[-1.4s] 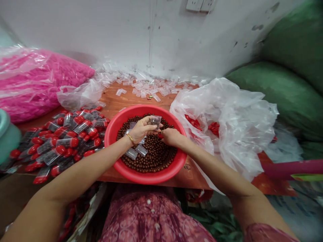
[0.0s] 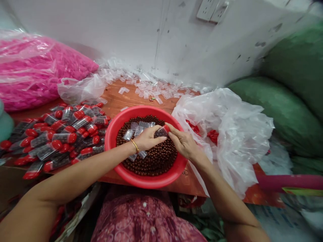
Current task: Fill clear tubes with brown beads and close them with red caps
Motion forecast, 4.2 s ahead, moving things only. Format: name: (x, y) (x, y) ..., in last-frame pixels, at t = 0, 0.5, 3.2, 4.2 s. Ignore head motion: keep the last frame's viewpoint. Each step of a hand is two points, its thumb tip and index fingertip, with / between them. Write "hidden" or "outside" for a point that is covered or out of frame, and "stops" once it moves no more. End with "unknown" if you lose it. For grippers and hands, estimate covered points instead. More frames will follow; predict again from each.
clear plastic tube: (161, 133) (165, 148) hidden hidden
red cap: (167, 128) (174, 148) hidden hidden
red cap: hidden hidden (188, 124) (178, 127)
left hand: (168, 138)/(165, 135) (171, 157)/(166, 150) unknown
right hand: (168, 134)/(162, 127) (173, 134)/(168, 144) (185, 128)/(182, 130) (176, 129)/(175, 129)

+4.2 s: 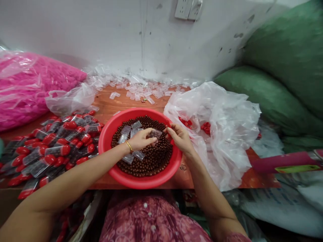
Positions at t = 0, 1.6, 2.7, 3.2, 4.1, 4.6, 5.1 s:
clear plastic tube: (155, 134) (151, 127) hidden hidden hidden hidden hidden
red cap: (169, 126) (158, 125) hidden hidden hidden hidden hidden
clear plastic tube: hidden hidden hidden hidden (157, 133) (154, 131) (153, 141)
red cap: hidden hidden hidden hidden (209, 133) (199, 128) (174, 133)
left hand: (158, 140)/(159, 137) (158, 129)/(156, 131) (115, 125)/(114, 121) (142, 133)/(142, 134) (162, 138)/(161, 135) (159, 135)/(158, 130) (159, 141)/(156, 143)
right hand: (167, 127)/(166, 128) (149, 140)/(158, 124) (189, 132)/(188, 129) (196, 138)/(195, 138) (205, 134)/(203, 135) (193, 132)/(196, 128) (180, 135)/(179, 132)

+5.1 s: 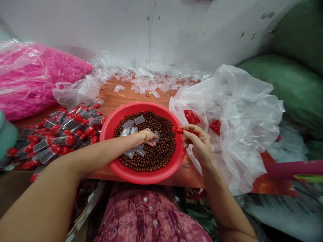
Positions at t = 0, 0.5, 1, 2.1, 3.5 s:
clear plastic tube: (155, 136) (159, 124) (160, 131) (160, 135) (159, 132)
red cap: (177, 130) (181, 129) (165, 125) (165, 128) (163, 127)
left hand: (161, 137)/(158, 139) (165, 133)/(163, 124) (168, 137)/(163, 133) (162, 145)/(160, 141) (160, 141)/(162, 138)
right hand: (184, 131)/(183, 129) (184, 135)/(182, 130) (172, 133)/(164, 122) (163, 134)/(161, 129) (165, 132)/(159, 124)

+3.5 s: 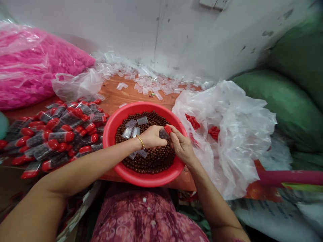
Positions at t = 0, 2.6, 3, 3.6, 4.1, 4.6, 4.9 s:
clear plastic tube: hidden hidden (150, 133) (160, 123) (154, 131) (157, 121) (165, 126)
red cap: hidden hidden (205, 128) (189, 128) (182, 128) (184, 128) (186, 128)

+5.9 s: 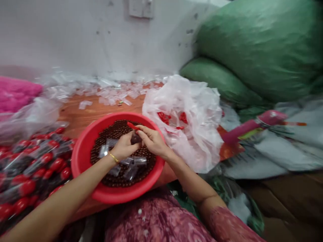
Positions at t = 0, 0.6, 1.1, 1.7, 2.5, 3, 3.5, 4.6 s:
clear plastic tube: (136, 138) (136, 142) (133, 138) (129, 133) hidden hidden hidden hidden
red cap: (132, 126) (132, 132) (130, 131) (132, 129) (94, 123) hidden hidden hidden
clear plastic tube: hidden hidden hidden hidden (112, 144) (112, 144) hidden (121, 141)
right hand: (138, 132)/(132, 128) (137, 139)/(130, 132) (126, 137)/(119, 124) (127, 146)/(132, 129) (154, 121)/(151, 115) (176, 130)/(175, 130) (170, 125)/(167, 125) (148, 138)/(143, 137)

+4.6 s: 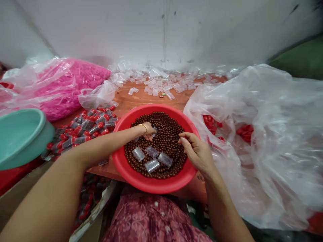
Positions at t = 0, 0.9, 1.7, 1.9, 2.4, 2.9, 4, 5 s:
clear plastic tube: (152, 132) (165, 131) (151, 117) (156, 121) (162, 130) (161, 128) (159, 132) (165, 145)
red cap: hidden (191, 132) (176, 122) (173, 120) (168, 120) (169, 121) (164, 130) (170, 145)
left hand: (153, 132)/(154, 133) (172, 140)/(171, 131) (153, 123)/(156, 118) (158, 129)/(160, 122) (162, 137)/(166, 133) (162, 136)/(164, 132) (162, 140)/(162, 137) (166, 150)/(168, 148)
right hand: (182, 140)/(177, 136) (190, 135)/(188, 128) unknown

